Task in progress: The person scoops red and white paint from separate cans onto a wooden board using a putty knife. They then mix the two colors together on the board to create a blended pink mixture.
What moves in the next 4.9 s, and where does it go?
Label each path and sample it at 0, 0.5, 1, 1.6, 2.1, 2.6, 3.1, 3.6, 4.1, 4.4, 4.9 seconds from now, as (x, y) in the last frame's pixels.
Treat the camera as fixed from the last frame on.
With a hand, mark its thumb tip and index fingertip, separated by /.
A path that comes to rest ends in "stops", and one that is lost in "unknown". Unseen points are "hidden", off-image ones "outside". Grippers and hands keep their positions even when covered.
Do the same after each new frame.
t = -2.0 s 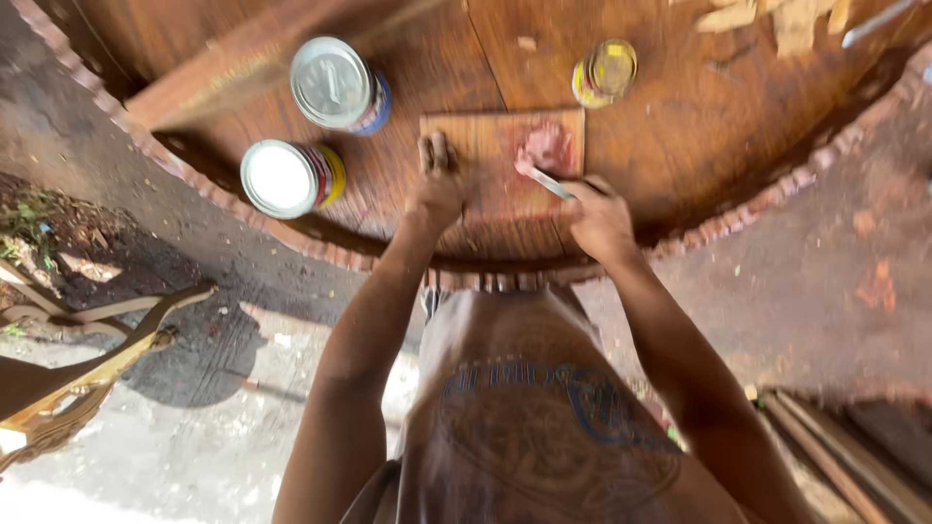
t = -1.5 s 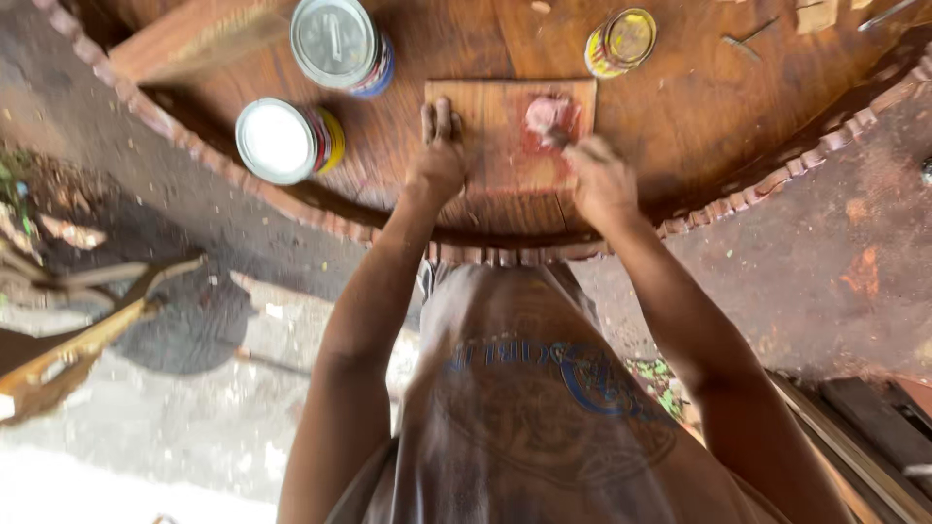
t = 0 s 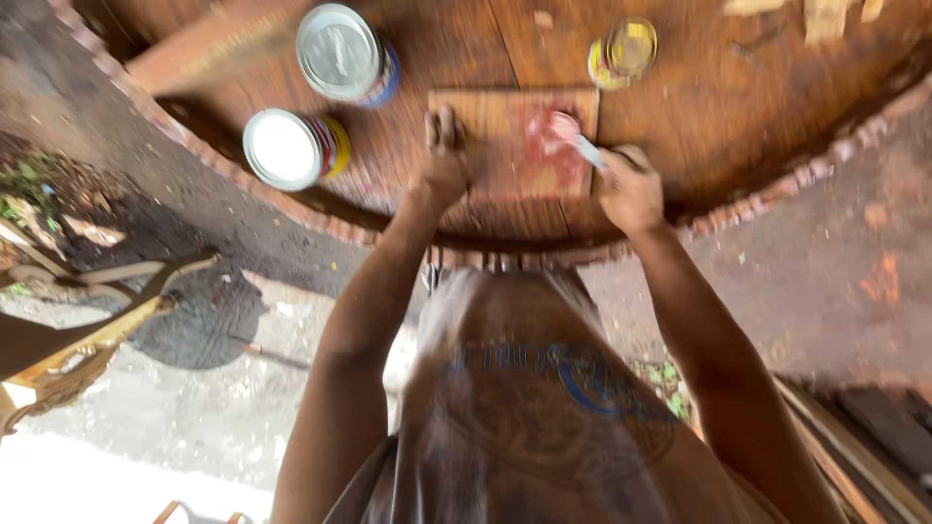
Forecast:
knife with dark handle: (591, 153) (581, 175) hidden hidden (579, 182) (599, 148) (594, 159) (589, 169) (576, 169) (588, 188) (580, 179)
left hand: (469, 178)/(469, 145) (471, 184)/(462, 139) (468, 172)/(470, 134) (467, 180)/(466, 136) (469, 174)/(462, 130) (468, 177)/(469, 129) (476, 181)/(464, 126) (473, 187)/(463, 131) (474, 181)/(468, 130) (477, 191)/(461, 140) (470, 191)/(464, 141)
right hand: (611, 180)/(600, 169) (585, 210)/(574, 188) (579, 192)/(573, 173) (595, 164)/(588, 156) (602, 181)/(583, 167) (597, 172)/(590, 157) (587, 180)/(580, 153) (600, 170)/(595, 156) (593, 169)/(583, 160) (604, 174)/(596, 161) (616, 182)/(600, 170)

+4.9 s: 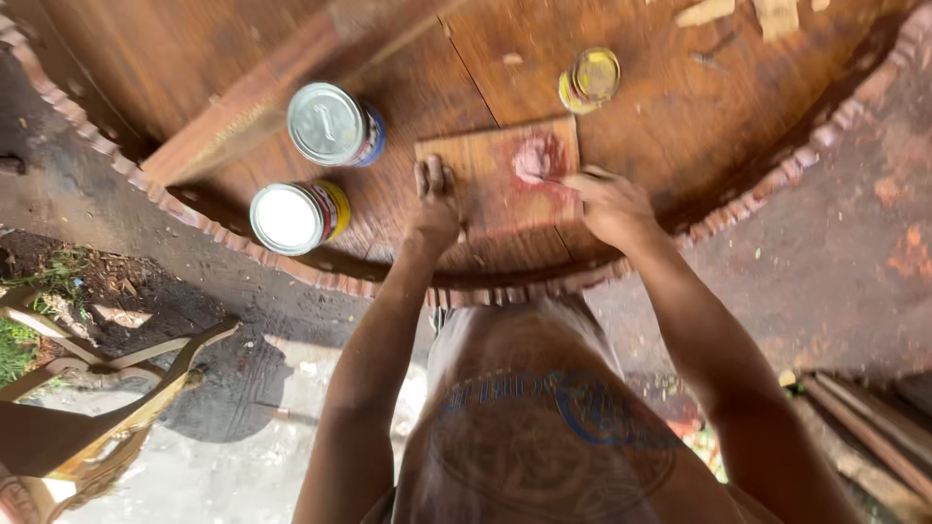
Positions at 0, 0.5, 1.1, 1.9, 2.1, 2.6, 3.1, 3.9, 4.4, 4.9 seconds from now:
knife with dark handle: (562, 182) (591, 157) hidden hidden (572, 155) (577, 161) (594, 163) (561, 172) (591, 143) (580, 182)
left hand: (459, 205)/(447, 158) (459, 198)/(449, 147) (466, 197)/(450, 145) (467, 213)/(450, 155) (466, 210)/(448, 151) (457, 204)/(446, 153) (457, 203)/(446, 151) (459, 201)/(447, 148) (455, 203)/(447, 157) (466, 224)/(444, 177)

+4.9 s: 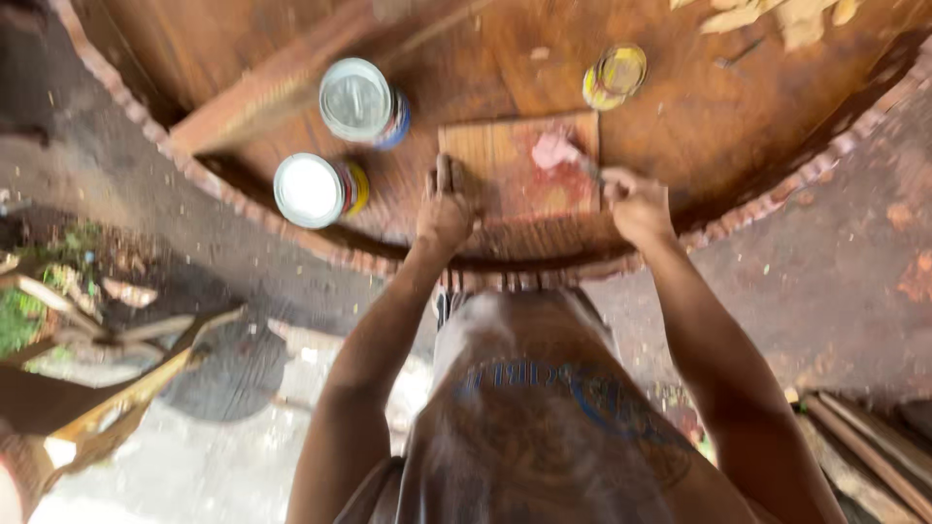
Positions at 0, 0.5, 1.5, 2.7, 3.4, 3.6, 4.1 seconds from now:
knife with dark handle: (591, 170) (610, 153) (594, 150) (599, 122) (587, 162) (607, 135) (616, 142)
right hand: (603, 175)/(594, 160) (615, 173)/(603, 147) (616, 172)/(602, 152) (618, 169)/(601, 160) (621, 174)/(603, 158) (632, 157)/(620, 146) (623, 159)/(610, 149)

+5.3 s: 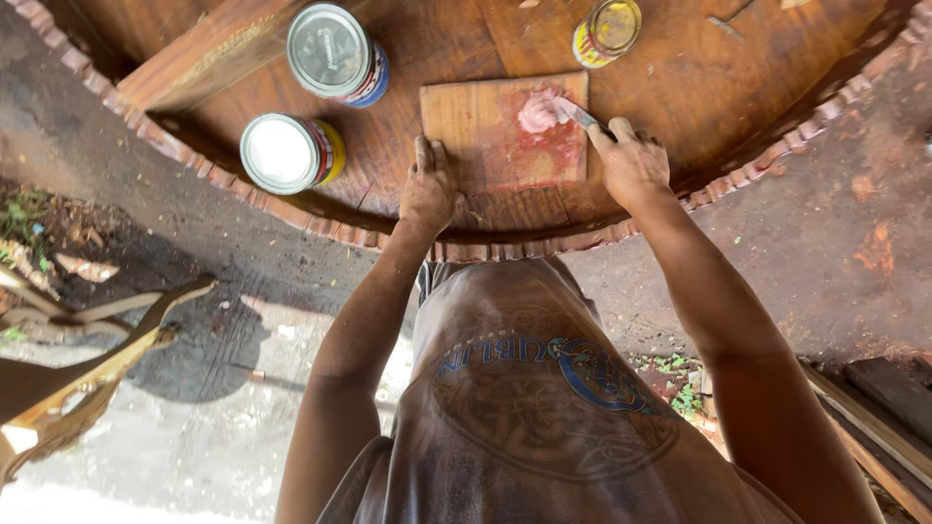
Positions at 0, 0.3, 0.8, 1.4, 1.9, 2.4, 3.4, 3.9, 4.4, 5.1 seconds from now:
knife with dark handle: (587, 121) (591, 152) (593, 151) (595, 147) (611, 184) (607, 220) (635, 195) (646, 194) (602, 208) (575, 205)
rectangular wooden mixing board: (505, 134) (505, 134) (505, 134) (519, 135) (541, 138) stops
left hand: (464, 198)/(435, 144) (465, 200)/(438, 145) (461, 199)/(438, 146) (465, 201)/(446, 144) (468, 188)/(472, 151) (469, 188)/(475, 156) (464, 189)/(469, 167) (464, 188)/(471, 160) stops
right hand: (620, 162)/(597, 134) (618, 164)/(606, 148) (613, 164)/(600, 144) (599, 171)/(598, 162) (614, 213)/(626, 187) (610, 247)/(622, 224) (636, 221)/(638, 202) (647, 222)/(657, 196) (611, 234)/(610, 208) (592, 231)/(590, 214)

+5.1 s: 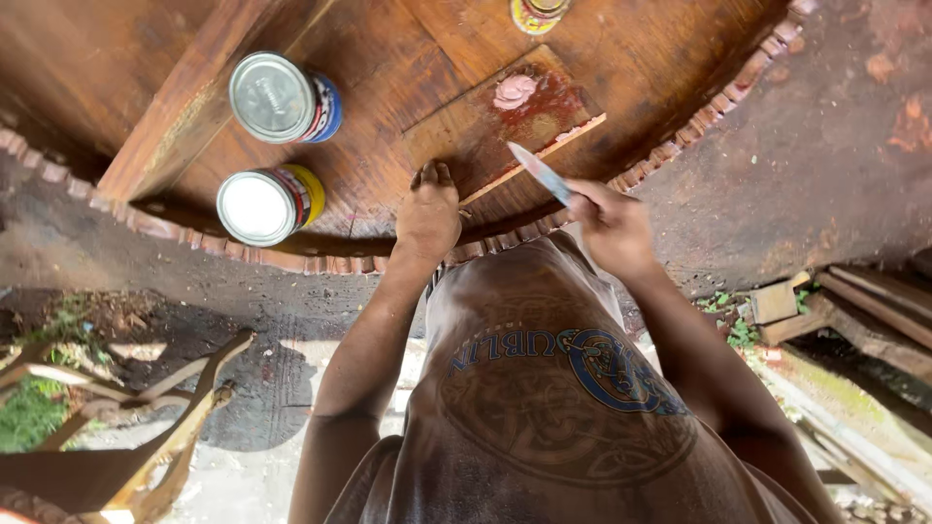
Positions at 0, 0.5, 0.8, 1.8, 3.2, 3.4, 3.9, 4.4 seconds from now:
knife with dark handle: (552, 182) (631, 163) (618, 168) (570, 118) (545, 108) (534, 118) (471, 161) (458, 152)
rectangular wooden mixing board: (504, 124) (496, 129) (500, 130) (481, 124) (446, 129) stops
small yellow can of red paint: (539, 12) (539, 12) (539, 12) (539, 12) (473, 18) (386, 94) (383, 171) (383, 158)
small round gold can lid: (546, 3) (546, 3) (546, 3) (546, 3) (473, 10) (380, 88) (375, 170) (368, 160)
left hand: (443, 200)/(439, 164) (449, 209)/(438, 173) (451, 212)/(440, 173) (436, 198)/(431, 159) (462, 40)/outside (405, 113)/(344, 51) (411, 204)/(367, 157) (385, 197)/(368, 156)
right hand: (578, 202)/(570, 186) (657, 185)/(650, 172) (636, 181)/(631, 170) (598, 133)/(586, 119) (582, 128)/(565, 114) (574, 127)/(554, 110) (499, 156)/(488, 150) (485, 152)/(474, 146)

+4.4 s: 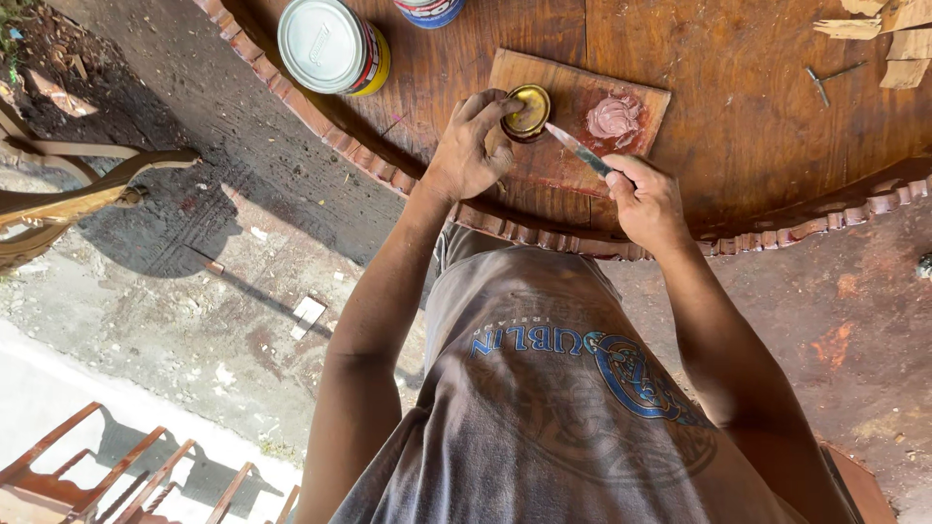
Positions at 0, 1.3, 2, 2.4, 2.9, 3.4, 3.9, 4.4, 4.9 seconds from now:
knife with dark handle: (588, 157) (567, 116) (653, 144) (651, 126) (528, 102) (579, 126) (566, 139) (657, 157) (648, 163)
small round gold can lid: (526, 109) (502, 76) (501, 81) (502, 69) (502, 77) (505, 78) (502, 83) (527, 127) (526, 120)
left hand: (498, 149)/(513, 103) (475, 68)/(505, 61) (476, 71)/(507, 65) (478, 71)/(506, 63) (479, 69)/(511, 63) (482, 71)/(509, 64) (477, 76)/(509, 66) (538, 197)/(531, 124) (549, 179)/(524, 96)
right hand: (613, 174)/(605, 162) (586, 119)/(579, 114) (678, 157)/(674, 148) (670, 138)/(665, 131) (560, 117)/(555, 109) (598, 127)/(593, 121) (595, 140)/(591, 133) (677, 167)/(676, 160) (666, 178)/(668, 173)

